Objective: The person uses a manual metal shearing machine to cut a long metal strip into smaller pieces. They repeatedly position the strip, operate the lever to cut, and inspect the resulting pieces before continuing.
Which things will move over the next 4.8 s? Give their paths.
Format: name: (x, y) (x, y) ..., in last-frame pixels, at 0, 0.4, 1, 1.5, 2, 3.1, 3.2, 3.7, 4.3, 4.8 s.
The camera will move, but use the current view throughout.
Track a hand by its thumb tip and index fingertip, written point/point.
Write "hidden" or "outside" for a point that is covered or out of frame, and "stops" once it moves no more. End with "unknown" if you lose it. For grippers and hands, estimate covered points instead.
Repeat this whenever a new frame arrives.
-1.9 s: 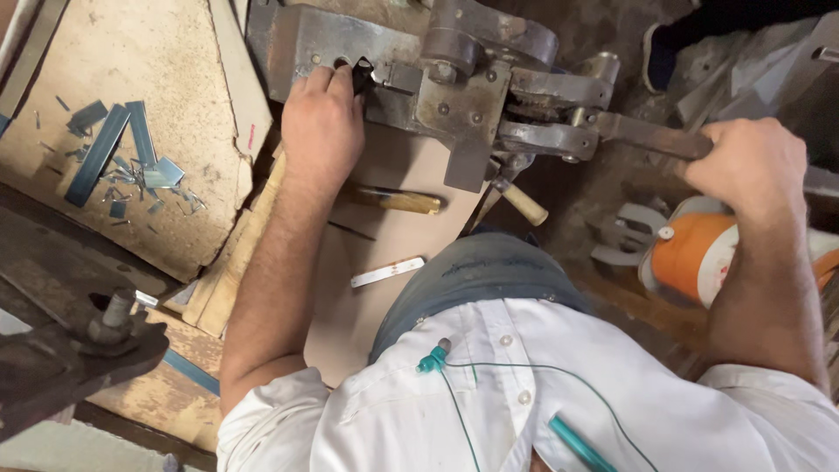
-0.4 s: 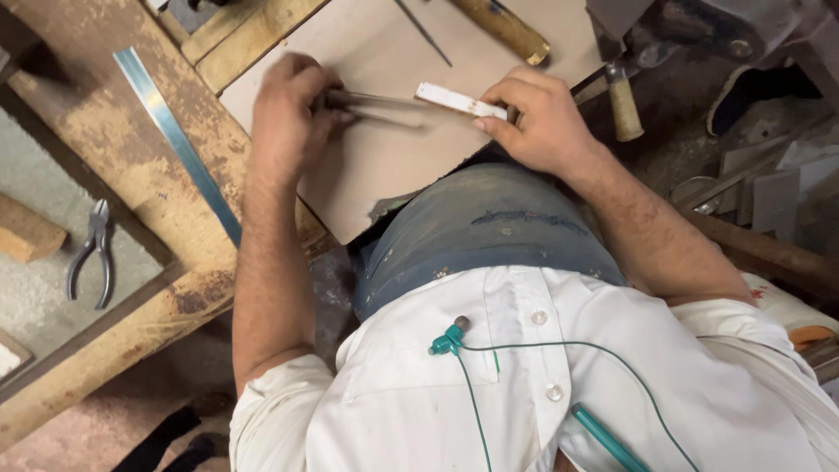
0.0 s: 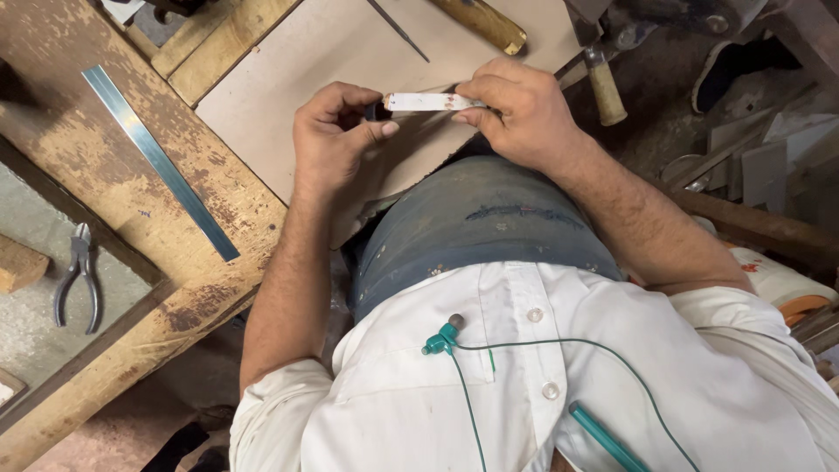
bent dark steel strip: (378, 110) (402, 101) (432, 92) (364, 55) outside outside outside outside outside outside
long steel machine lever: (813, 39) (813, 39) (813, 39) (813, 39) (813, 39) outside outside (836, 130) outside outside
left hand: (392, 122)/(379, 100) (396, 130)/(381, 102) (383, 116)/(390, 99) (336, 88)/(338, 81) outside outside outside outside outside outside
right hand: (457, 117)/(461, 91) (458, 121)/(460, 95) (459, 118)/(466, 98) (469, 121)/(472, 100) (644, 81)/(681, 56) (818, 115)/outside (811, 120)/(837, 121) (805, 146)/(830, 139) (828, 139)/outside (823, 126)/outside

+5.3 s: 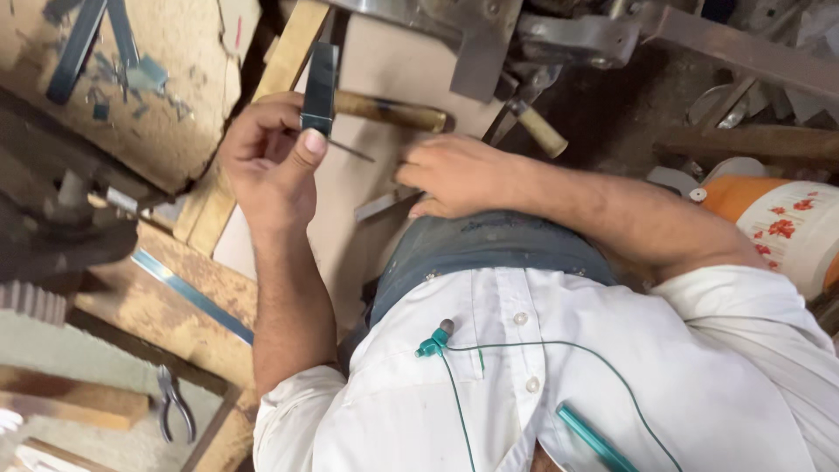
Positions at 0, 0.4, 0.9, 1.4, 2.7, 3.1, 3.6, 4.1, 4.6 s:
bent dark steel strip: (320, 87) (329, 131) (376, 128) (391, 128) (399, 117) outside outside outside outside
white template block with orange marks: (385, 203) (391, 180) (393, 143) (401, 149) (405, 154) stops
long steel machine lever: (754, 55) (754, 55) (754, 55) (754, 55) (754, 55) (770, 56) (785, 32) stops
left hand: (320, 137)/(301, 123) (285, 147)/(295, 143) (327, 139)/(339, 140) (343, 147)/(350, 145) (409, 104)/(395, 78) (369, 0)/outside outside outside outside
right hand: (418, 217)/(405, 185) (407, 186)/(401, 168) (412, 157)/(407, 131) (410, 155)/(409, 135) (419, 123)/(410, 121) (680, 89)/(740, 25) (787, 71)/(814, 41) (755, 59)/(800, 33) (739, 63)/(788, 42)

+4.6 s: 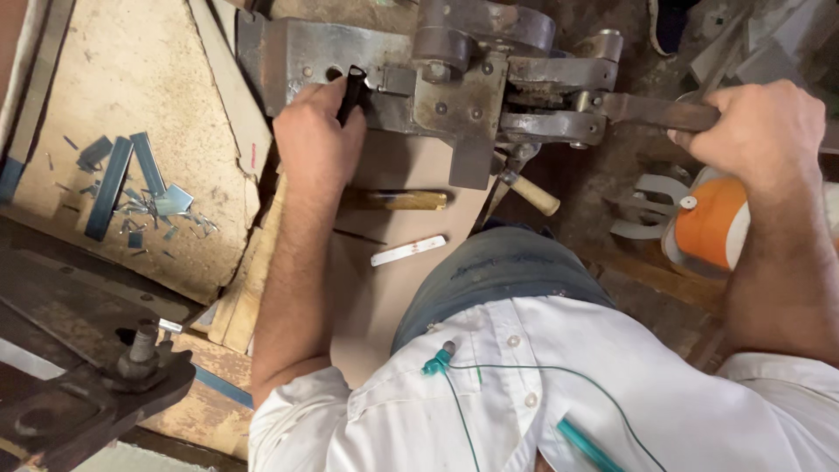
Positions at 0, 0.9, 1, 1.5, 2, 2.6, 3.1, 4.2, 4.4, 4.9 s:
bent dark steel strip: (351, 96) (356, 95) (349, 93) (320, 276) (325, 306) (349, 280) (360, 271) (367, 261) (381, 248) (391, 232)
white template block with orange marks: (408, 250) (408, 250) (408, 250) (408, 250) (379, 264) (370, 279) (373, 281) (383, 271) (395, 258) (401, 239)
long steel machine lever: (695, 117) (692, 128) (688, 127) (467, 239) stops
left hand: (350, 107)/(342, 79) (351, 111)/(349, 78) (346, 110)/(343, 79) (330, 269)/(299, 255) (291, 312)/(307, 309) (315, 296)/(336, 290) (329, 291)/(342, 293) (326, 308)/(340, 304) (342, 299)/(344, 289) (374, 280)/(365, 266)
right hand: (670, 137)/(706, 114) (674, 150)/(706, 133) (671, 152)/(710, 134) (467, 241)/(468, 217) (386, 279)/(374, 264) (382, 278)/(369, 276) (372, 276)/(368, 276) (406, 248)/(392, 213) (415, 231)/(408, 206) (427, 213)/(424, 199)

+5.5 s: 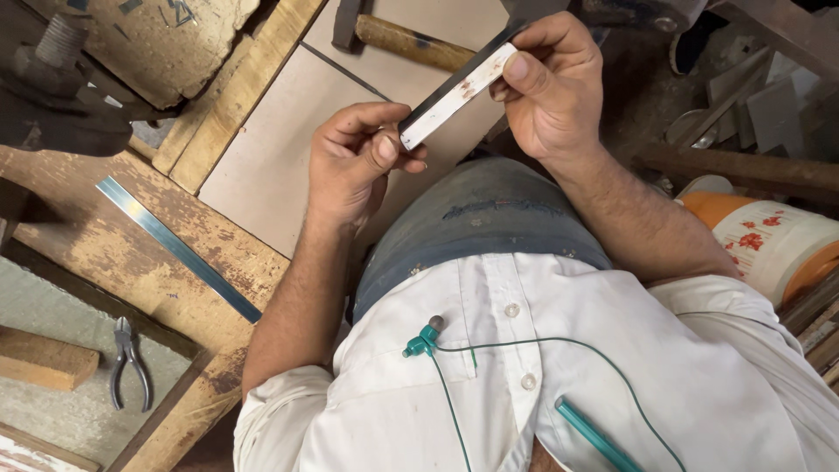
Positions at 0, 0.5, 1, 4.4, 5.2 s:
bent dark steel strip: (454, 79) (456, 79) (459, 72) hidden (345, 80)
white template block with orange marks: (458, 96) (452, 99) (459, 91) hidden (347, 89)
wooden-handled hammer: (412, 43) (412, 43) (412, 43) outside (459, 107)
left hand: (391, 139)/(398, 112) (409, 131)/(393, 109) (408, 158)/(394, 107) outside (315, 116)/(285, 95)
right hand: (519, 57)/(523, 40) (510, 67)/(518, 54) (525, 53)/(528, 38) outside (451, 148)/(455, 100)

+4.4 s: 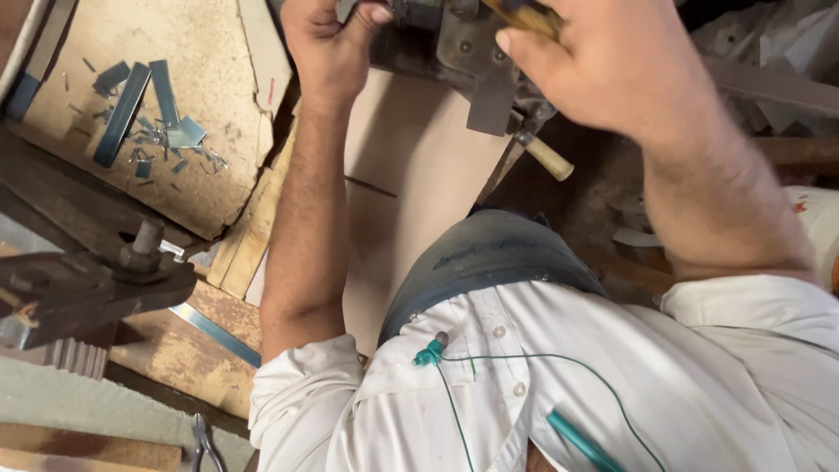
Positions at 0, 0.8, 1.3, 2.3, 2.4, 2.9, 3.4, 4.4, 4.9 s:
bent dark steel strip: hidden (320, 217) (388, 231) (385, 231) (396, 243) (360, 265) (362, 268) (371, 270) (370, 268)
white template block with orange marks: hidden (323, 221) (392, 241) (406, 229) (405, 236) (372, 270) (369, 269) stops
wooden-handled hammer: (527, 18) (417, 207) (410, 203) stops
left hand: outside/(371, 6) (302, 250)/(279, 237) (389, 281)/(377, 261) (397, 260)/(371, 253) (373, 261)/(344, 256) (361, 286)/(360, 282) (369, 287)/(363, 280) (368, 288)/(363, 282) (366, 293)/(359, 285)
right hand: (506, 43)/outside (418, 244)/(412, 207) (402, 217)/(394, 209) (405, 241)/(396, 219) (405, 243)/(391, 230) (384, 255)/(368, 258) (376, 260)/(364, 263) (370, 255)/(369, 245) (379, 253)/(381, 250)

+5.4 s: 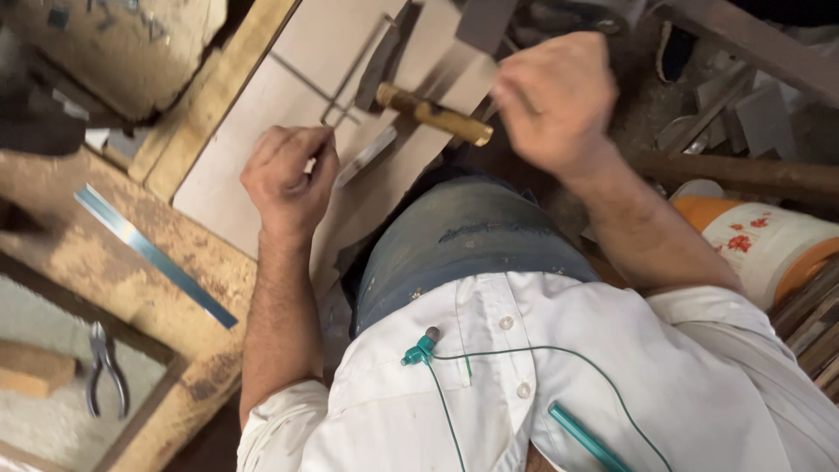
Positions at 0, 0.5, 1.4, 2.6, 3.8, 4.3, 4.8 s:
bent dark steel strip: (357, 76) outside outside outside (405, 187) (374, 171) (376, 170)
long steel machine lever: (760, 47) (765, 80) (771, 107) (771, 113) (718, 67) stops
left hand: (325, 139)/(326, 134) outside outside outside (359, 222)/(371, 214) (316, 191)/(328, 180) (344, 183)/(339, 180)
right hand: (500, 82)/(504, 76) (716, 105)/(775, 67) (779, 138)/(805, 122) (777, 145)/(812, 113) (442, 180)/(423, 150) (402, 159)/(390, 141) (400, 162)/(386, 141)

